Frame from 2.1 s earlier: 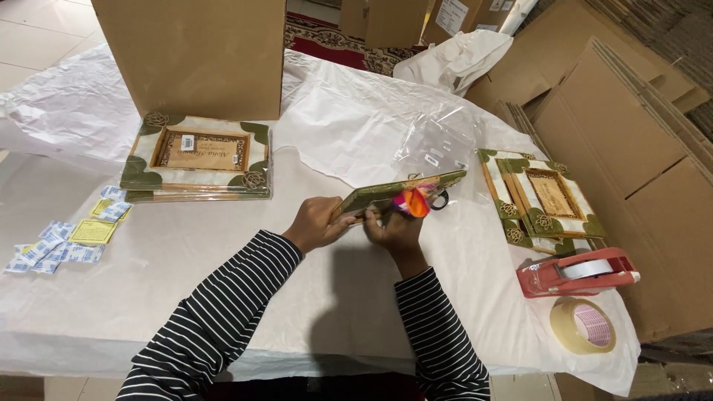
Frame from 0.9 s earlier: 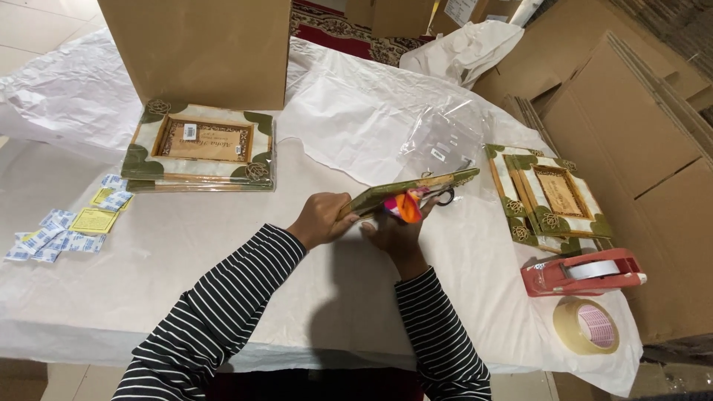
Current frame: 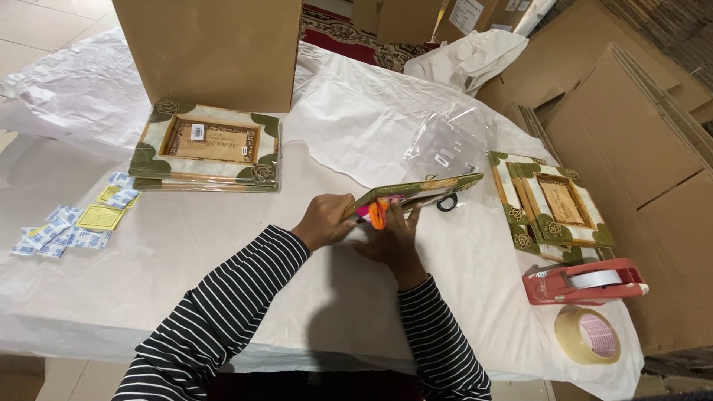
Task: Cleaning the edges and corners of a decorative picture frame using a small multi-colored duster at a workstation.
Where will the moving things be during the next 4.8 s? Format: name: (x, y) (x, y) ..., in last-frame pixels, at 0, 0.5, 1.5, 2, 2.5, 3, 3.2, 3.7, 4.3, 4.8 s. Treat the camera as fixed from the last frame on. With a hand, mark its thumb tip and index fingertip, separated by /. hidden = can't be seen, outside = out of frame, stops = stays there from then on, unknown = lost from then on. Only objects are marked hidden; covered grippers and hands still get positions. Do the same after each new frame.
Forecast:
green and white picture frame: (410, 195) (387, 174) (381, 174) (366, 164) (362, 165) (361, 168) (366, 170) (375, 172) stops
multi-colored duster cloth: (377, 212) (342, 201) (342, 197) (341, 196) (345, 195) (339, 198) (340, 200) stops
left hand: (359, 222)/(348, 215) (342, 200)/(346, 198) (340, 194)/(342, 193) (341, 200)/(346, 192) (337, 195)/(351, 191) (322, 176)/(332, 200) (327, 178)/(331, 205) (336, 186)/(335, 213) (333, 187)/(336, 213) (334, 187)/(329, 214)
right hand: (347, 240)/(372, 203) (327, 247)/(340, 203) (323, 241)/(337, 202) (321, 243)/(335, 203) (318, 244)/(335, 201) (319, 245)/(334, 205) stops

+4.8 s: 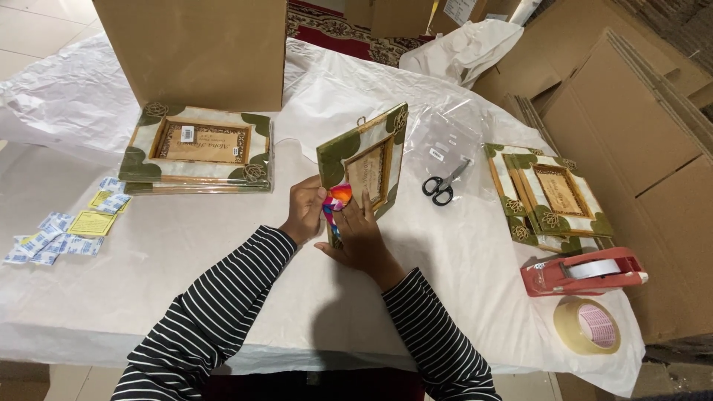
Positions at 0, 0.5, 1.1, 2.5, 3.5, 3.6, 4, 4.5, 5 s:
green and white picture frame: (363, 170) (362, 170) (356, 168) (341, 172) (331, 163) (335, 164) (359, 173) stops
multi-colored duster cloth: (336, 202) (341, 197) (332, 198) (314, 203) (320, 205) (328, 201) (322, 194) (325, 187) (331, 176)
left hand: (324, 186)/(321, 213) (323, 185)/(319, 212) (316, 179)/(316, 210) (285, 160)/(294, 150) (276, 154)/(285, 144) (278, 153)/(294, 146) (306, 194)/(318, 161) (328, 189)/(317, 164) (318, 186)/(319, 165)
right hand: (314, 245)/(329, 208) (314, 241)/(333, 201) (313, 244)/(328, 204) (307, 251)/(311, 214) (311, 239)/(323, 205) (317, 232)/(329, 196) (297, 244)/(319, 199) (302, 240)/(324, 192) (310, 223)/(330, 171)

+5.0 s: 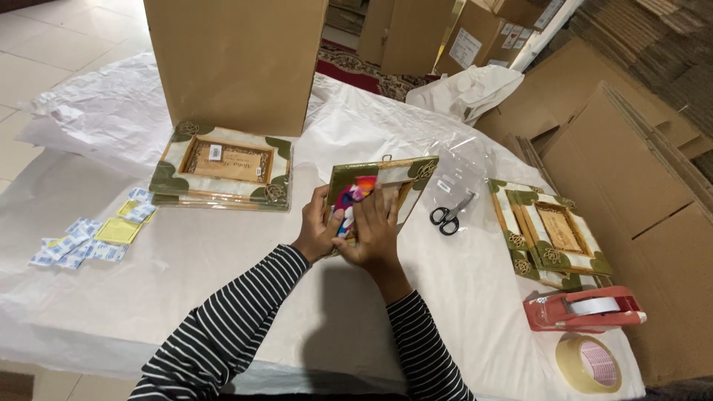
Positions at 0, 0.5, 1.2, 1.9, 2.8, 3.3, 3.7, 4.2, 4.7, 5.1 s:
multi-colored duster cloth: (352, 200) (332, 208) (339, 215) (332, 219) stops
left hand: (341, 208)/(341, 189) (341, 210)/(337, 185) (331, 210)/(339, 185) (330, 223)/(336, 188) stops
right hand: (329, 244)/(351, 196) (310, 264)/(327, 221) (318, 255)/(337, 219) (313, 262)/(328, 222) (318, 258)/(334, 219) (318, 258)/(334, 220) (314, 260)/(330, 222) (318, 261)/(337, 221) (316, 261)/(334, 218) (312, 258)/(331, 220)

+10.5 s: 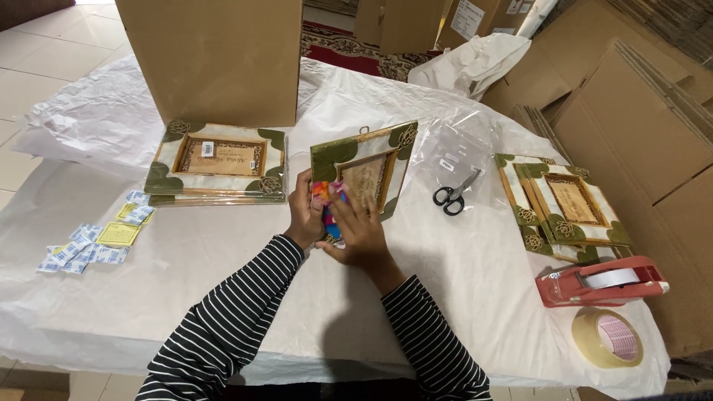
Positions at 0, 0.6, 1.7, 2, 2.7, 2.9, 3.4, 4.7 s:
green and white picture frame: (361, 179) (361, 179) (339, 173) (336, 171) (340, 171) (340, 172) (342, 173) (346, 175)
multi-colored duster cloth: (328, 202) (328, 202) (318, 217) (317, 218) (330, 234) (328, 233) (353, 224) (373, 201)
left hand: (316, 203)/(323, 172) (316, 205)/(322, 172) (299, 175)/(302, 157) (294, 172)/(298, 157) (303, 172)/(302, 156) (302, 173)/(301, 156) (305, 175)/(303, 158) (326, 176)/(310, 162)
right hand: (313, 245)/(327, 203) (312, 246)/(328, 205) (304, 251)/(314, 214) (304, 258)/(315, 223) (294, 285)/(330, 243) (291, 287)/(327, 243) (318, 254)/(363, 220) (336, 222)/(377, 192)

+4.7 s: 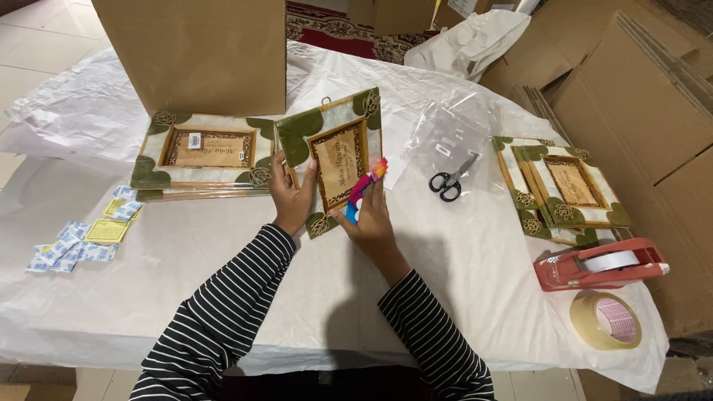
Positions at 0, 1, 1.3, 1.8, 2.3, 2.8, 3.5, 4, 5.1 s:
green and white picture frame: (335, 163) (372, 170) (383, 182) (379, 179) (364, 173) (335, 163) (326, 157) stops
multi-colored duster cloth: (364, 188) (391, 172) (403, 183) (393, 183) (383, 175) (363, 182) stops
left hand: (315, 165)/(297, 150) (339, 195)/(332, 183) (357, 210)/(348, 201) (351, 205)/(342, 202) (330, 186)/(326, 179) (303, 164)/(303, 155) (291, 156)/(292, 149) stops
right hand: (327, 211)/(369, 179) (358, 200)/(391, 168) (359, 208)/(402, 173) (362, 210)/(397, 169) (359, 199)/(391, 163) (345, 203)/(365, 167) (338, 207)/(359, 174) stops

